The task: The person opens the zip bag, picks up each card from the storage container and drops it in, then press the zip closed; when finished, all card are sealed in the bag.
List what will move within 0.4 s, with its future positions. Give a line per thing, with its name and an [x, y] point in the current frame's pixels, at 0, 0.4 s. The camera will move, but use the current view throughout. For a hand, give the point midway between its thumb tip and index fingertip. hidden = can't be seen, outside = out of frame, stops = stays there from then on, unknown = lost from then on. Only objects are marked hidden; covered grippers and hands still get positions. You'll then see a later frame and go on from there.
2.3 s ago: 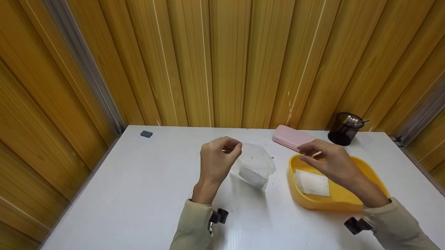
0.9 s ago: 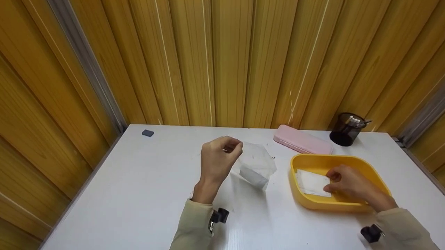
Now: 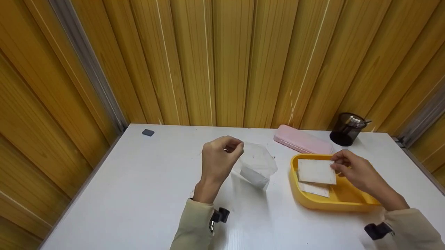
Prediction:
white card: [317, 172] [318, 157]
right hand: [335, 166] [337, 149]

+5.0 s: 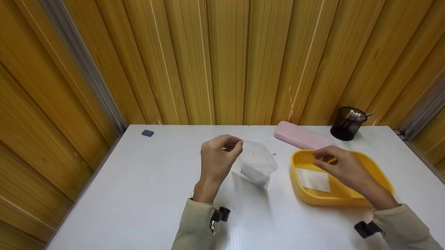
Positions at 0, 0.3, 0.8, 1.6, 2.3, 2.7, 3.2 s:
white card: [313, 181] [313, 181] [313, 181] [314, 179] [313, 173] [315, 166] [314, 160]
right hand: [317, 162] [324, 170] [326, 178] [329, 180] [330, 171] [334, 163] [332, 153]

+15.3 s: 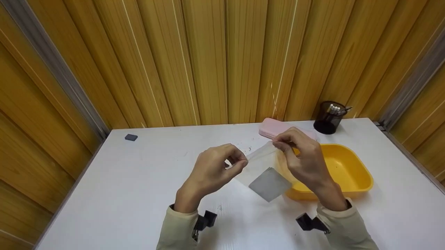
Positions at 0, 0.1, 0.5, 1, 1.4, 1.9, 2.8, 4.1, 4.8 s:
clear plastic zip bag: [267, 171] [268, 171] [273, 169] [277, 167] [267, 165] [263, 167] [252, 159] stops
left hand: [248, 165] [248, 166] [246, 168] [244, 168] [237, 160] [237, 156] [238, 151] [240, 154] [238, 151]
right hand: [279, 147] [281, 145] [287, 142] [294, 140] [290, 143] [287, 146] [272, 154] [276, 148] [276, 151]

